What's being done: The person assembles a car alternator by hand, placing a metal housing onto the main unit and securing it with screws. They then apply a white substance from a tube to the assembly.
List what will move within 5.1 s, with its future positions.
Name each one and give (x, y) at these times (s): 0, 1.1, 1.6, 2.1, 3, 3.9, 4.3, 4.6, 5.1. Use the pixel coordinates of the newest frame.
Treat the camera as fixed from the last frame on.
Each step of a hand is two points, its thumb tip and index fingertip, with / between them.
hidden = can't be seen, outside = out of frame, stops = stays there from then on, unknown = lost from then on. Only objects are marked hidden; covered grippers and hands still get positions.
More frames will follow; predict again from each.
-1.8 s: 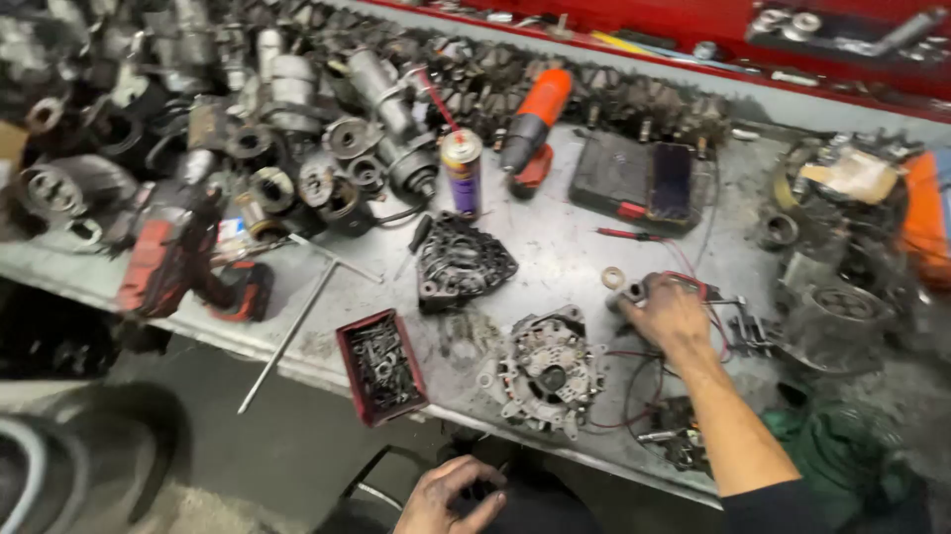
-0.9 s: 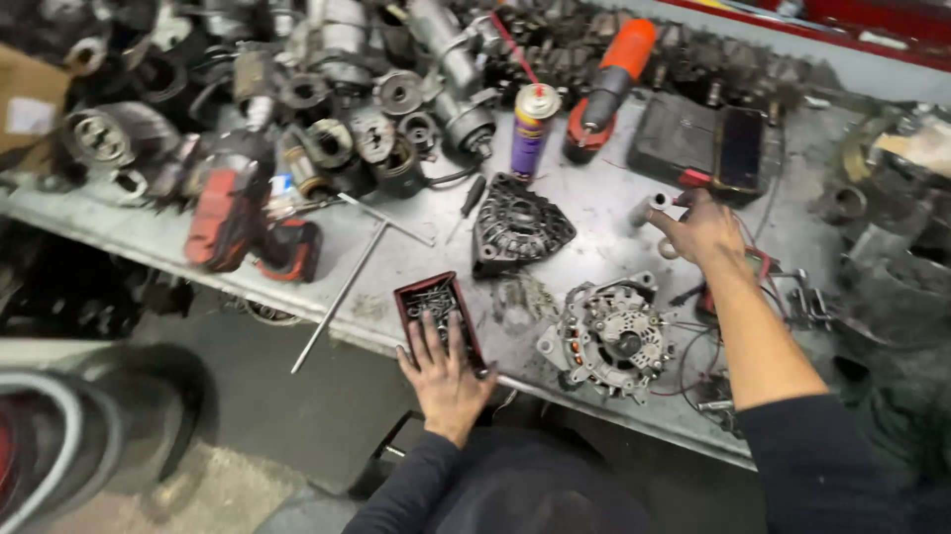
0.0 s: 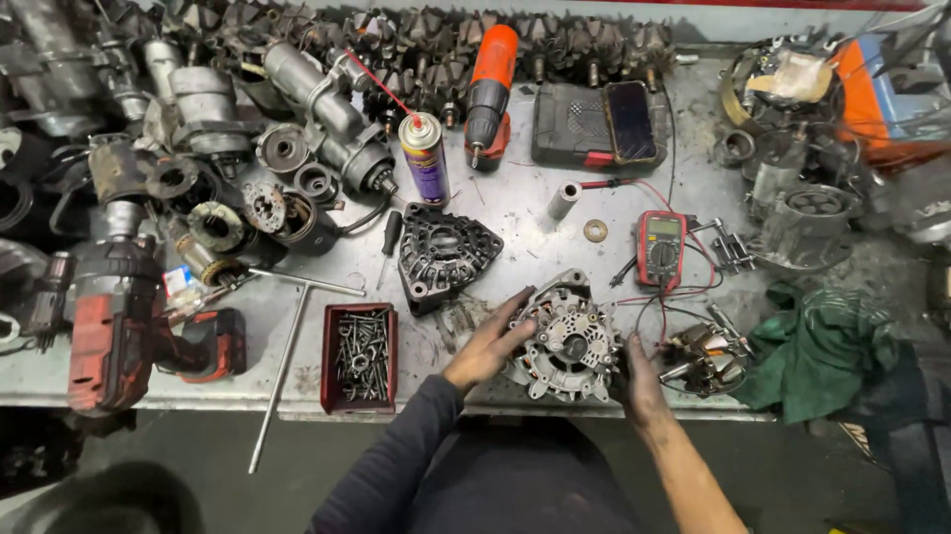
silver alternator: (566, 344) (500, 410) (464, 426) (435, 440) (560, 342) (563, 348) (575, 348) stops
small screw: hidden hidden hidden hidden hidden hidden hidden (514, 303) (552, 366)
left hand: (534, 324)/(529, 287) (410, 443)/(501, 416) unknown
right hand: (635, 337)/(608, 331) (587, 442)/(564, 419) (576, 368)/(576, 361) (544, 266)/(557, 255) (610, 334)/(589, 326) (649, 383)/(632, 374) (625, 405)/(619, 395) (587, 435)/(572, 429) (580, 454)/(582, 448)

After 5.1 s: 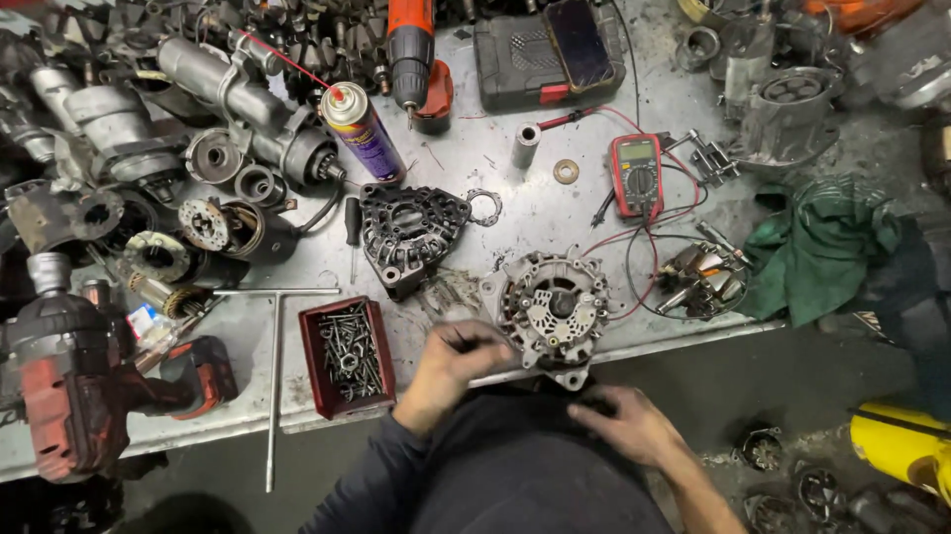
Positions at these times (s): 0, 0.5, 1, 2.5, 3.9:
small screw: (522, 333) (579, 395) (585, 386) (581, 341) (574, 347)
left hand: (505, 353)/(508, 347) (572, 403)/(578, 396) (575, 399)/(569, 388) (568, 363)/(568, 293) (561, 366)/(572, 303)
right hand: (574, 409)/(576, 400) (578, 403)/(573, 386) (599, 387)/(589, 370) (584, 350)/(586, 337) (576, 350)/(585, 343)

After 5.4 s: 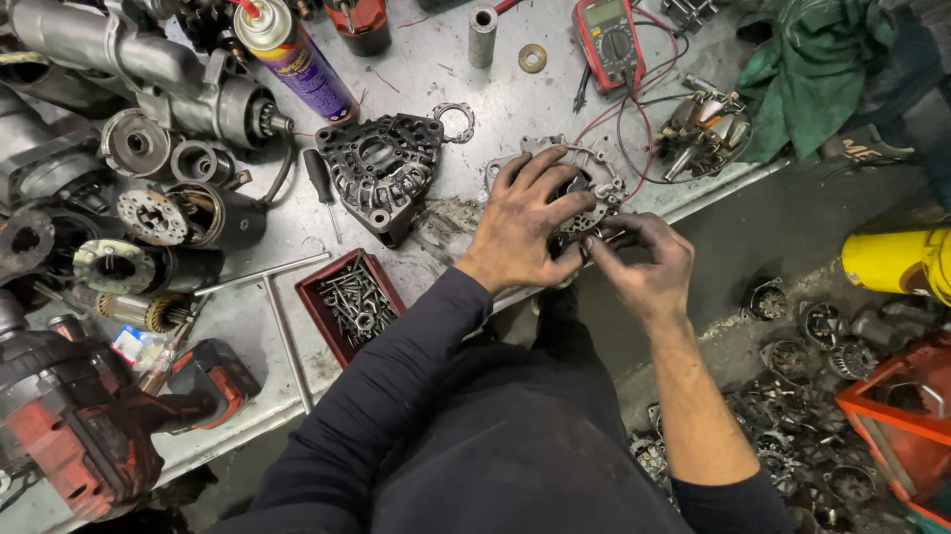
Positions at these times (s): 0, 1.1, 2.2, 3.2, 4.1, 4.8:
left hand: (576, 255)/(590, 200) (582, 248)/(590, 194) (589, 244)/(590, 199) (558, 262)/(521, 137) (539, 295)/(512, 225) (536, 251)/(515, 215)
right hand: (593, 240)/(608, 219) (595, 244)/(608, 220) (602, 232)/(613, 216) (632, 244)/(637, 239) (610, 219)/(622, 203) (607, 223)/(623, 198)

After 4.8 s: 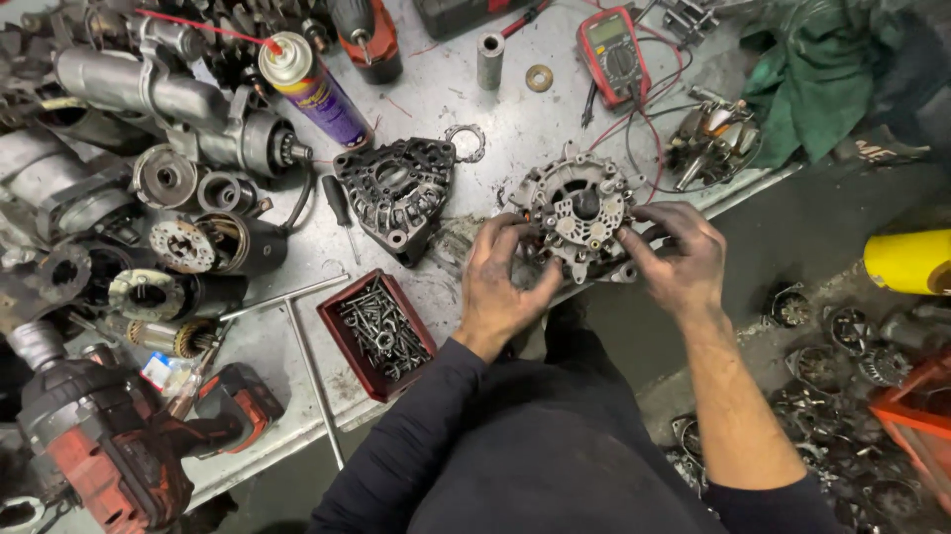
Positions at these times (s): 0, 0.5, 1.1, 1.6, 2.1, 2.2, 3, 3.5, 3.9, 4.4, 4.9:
small screw: hidden hidden (622, 237) (627, 245) (632, 254) (632, 255) hidden hidden hidden hidden hidden
left hand: (553, 264)/(531, 230) (616, 251)/(595, 191) (614, 245)/(591, 195) (621, 248)/(592, 195) (636, 290)/(631, 259) (630, 279)/(630, 261) (608, 243)/(585, 179) (617, 239)/(584, 181) (615, 240)/(587, 183) (610, 256)/(591, 186) (608, 260)/(600, 189)
right hand: (622, 235)/(637, 209) (623, 235)/(630, 214) (625, 243)/(637, 228) (623, 240)/(632, 227) (633, 258)/(640, 250) (634, 259)/(641, 253) (624, 232)/(633, 220) (620, 232)/(632, 219) (622, 237)/(626, 216) (613, 246)/(623, 238) (606, 253)/(618, 250)

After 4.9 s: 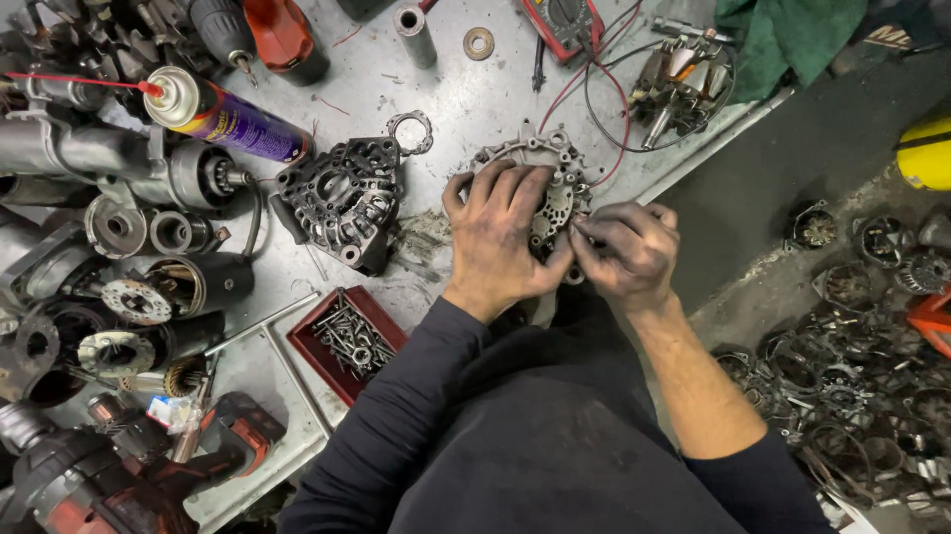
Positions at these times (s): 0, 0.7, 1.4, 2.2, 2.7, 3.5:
left hand: (569, 242)/(547, 166) (564, 246)/(549, 171) (567, 236)/(552, 167) (565, 255)/(546, 169) (440, 160)/(434, 158) (398, 187)/(362, 160)
right hand: (572, 229)/(582, 226) (576, 233)/(588, 230) (580, 225)/(583, 206) (581, 241)/(593, 230) (619, 240)/(617, 231) (625, 250)/(624, 244)

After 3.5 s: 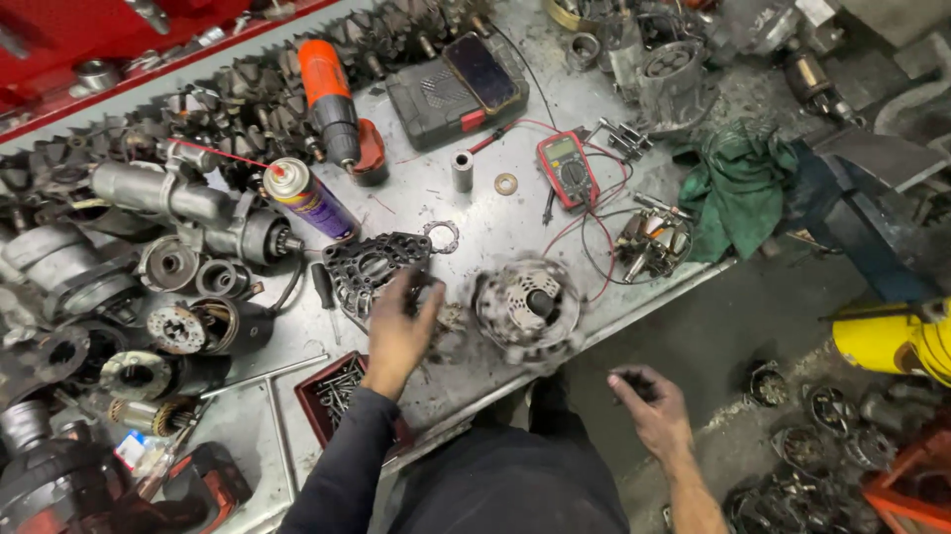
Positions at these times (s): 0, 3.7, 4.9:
black voltage regulator: hidden outside (663, 454)
right hand: (614, 381)/(613, 376) outside (721, 457)/(666, 422)

